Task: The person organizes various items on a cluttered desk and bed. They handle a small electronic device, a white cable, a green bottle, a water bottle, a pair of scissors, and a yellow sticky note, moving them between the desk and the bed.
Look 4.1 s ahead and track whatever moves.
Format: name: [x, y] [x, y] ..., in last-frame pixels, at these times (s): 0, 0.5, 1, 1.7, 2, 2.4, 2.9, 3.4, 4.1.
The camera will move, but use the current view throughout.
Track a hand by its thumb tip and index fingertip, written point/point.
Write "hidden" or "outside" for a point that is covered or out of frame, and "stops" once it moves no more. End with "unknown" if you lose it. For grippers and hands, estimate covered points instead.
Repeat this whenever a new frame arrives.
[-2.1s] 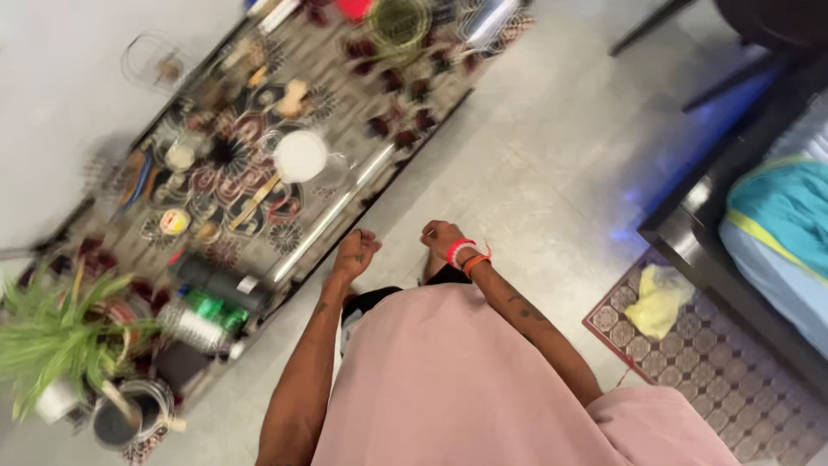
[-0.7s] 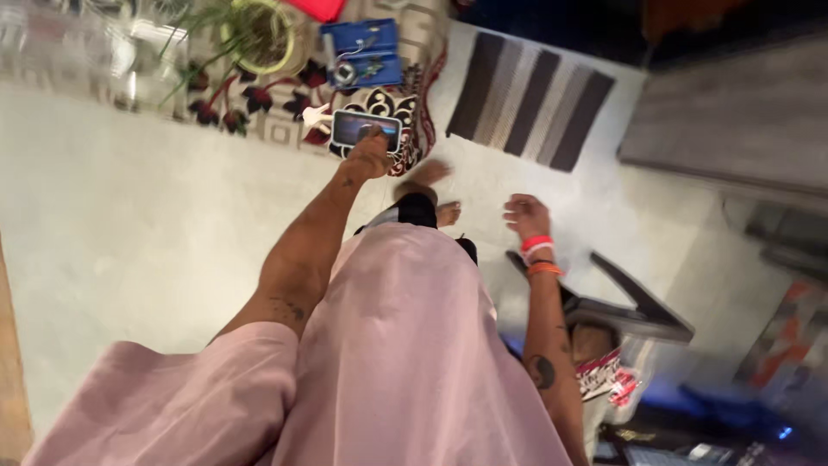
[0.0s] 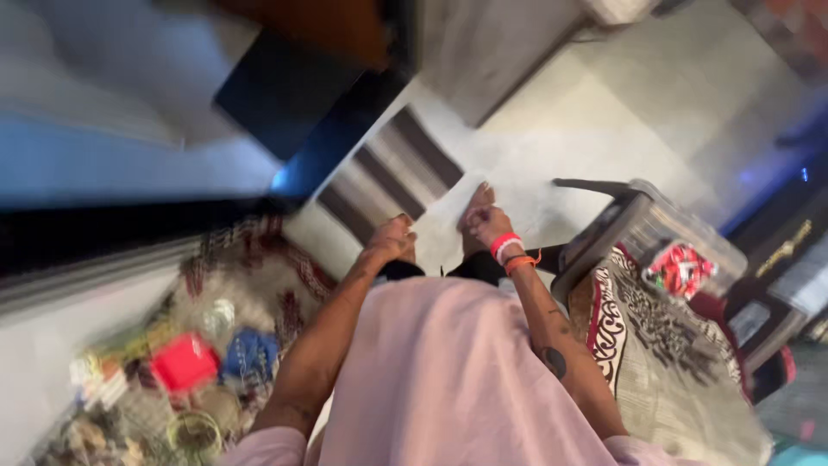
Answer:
left hand: [416, 237]/[409, 227] [639, 111]/[634, 99] outside outside outside outside outside outside outside
right hand: [475, 218]/[470, 218] [631, 123]/[624, 119] outside outside outside outside outside outside outside

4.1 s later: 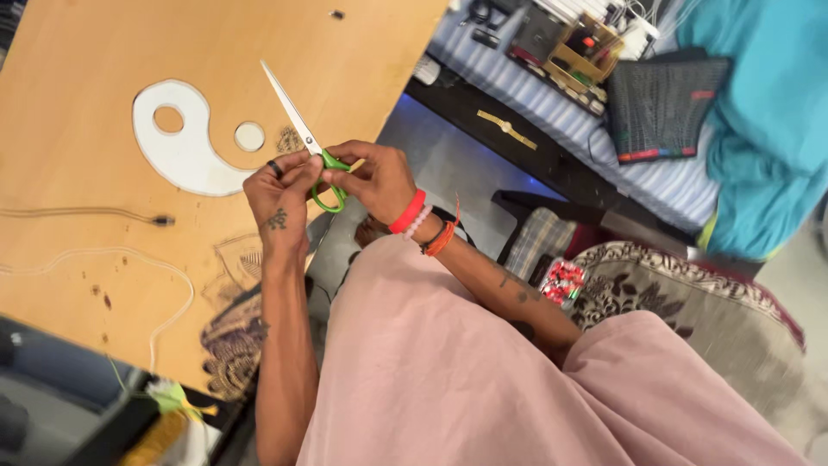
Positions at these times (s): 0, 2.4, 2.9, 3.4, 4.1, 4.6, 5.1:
green-handled scissors: [316, 151] hidden [675, 12] hidden hidden hidden hidden
left hand: [319, 159]/[317, 154] [612, 26]/[605, 12] [519, 14]/outside [209, 158]/[210, 164] [95, 359]/[76, 376] [105, 420]/[106, 430] outside
right hand: [329, 173]/[328, 156] [641, 73]/[658, 62] [563, 59]/[566, 54] [287, 124]/[279, 116] [116, 323]/[70, 309] [106, 375]/[81, 371] outside

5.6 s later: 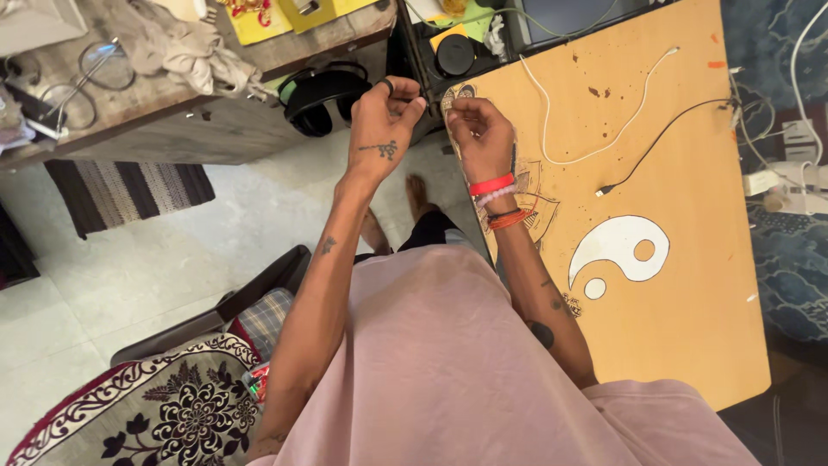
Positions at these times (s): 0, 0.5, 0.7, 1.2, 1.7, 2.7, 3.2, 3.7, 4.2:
round black puck-shaped device: [454, 54] [454, 50] [447, 57] [478, 50] [423, 81] outside outside [591, 129] [630, 378]
yellow sticky note pad: [448, 39] [448, 39] [448, 39] [448, 39] [446, 49] outside outside [631, 181] [616, 440]
left hand: [420, 100]/[415, 88] [433, 78]/[424, 71] [439, 77]/[430, 70] [463, 54]/[445, 51] [422, 75]/[413, 73] outside outside [591, 120]/[588, 112] [636, 373]/[631, 362]
right hand: [453, 117]/[455, 105] [451, 74]/[460, 44] [443, 85]/[451, 40] [462, 76]/[490, 23] [440, 69]/[471, 49] [555, 4]/outside [561, 15]/outside [633, 187]/[643, 175] [610, 435]/[611, 422]

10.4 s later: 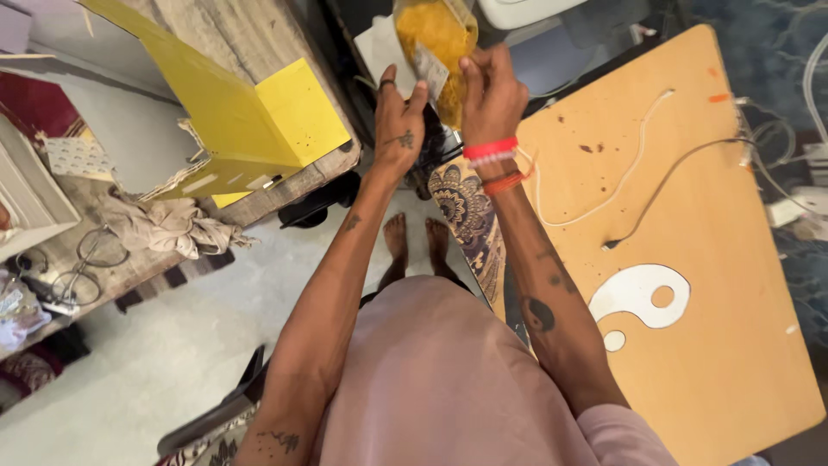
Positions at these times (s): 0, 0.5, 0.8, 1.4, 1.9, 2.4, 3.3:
clear bag of yellow snacks: [436, 52] [571, 161] [710, 272] outside outside outside outside
left hand: [422, 82]/[392, 65] [527, 192]/[522, 70] [615, 273]/[654, 224] outside outside outside outside
right hand: [468, 57]/[478, 65] [678, 172]/[693, 180] outside outside outside outside outside

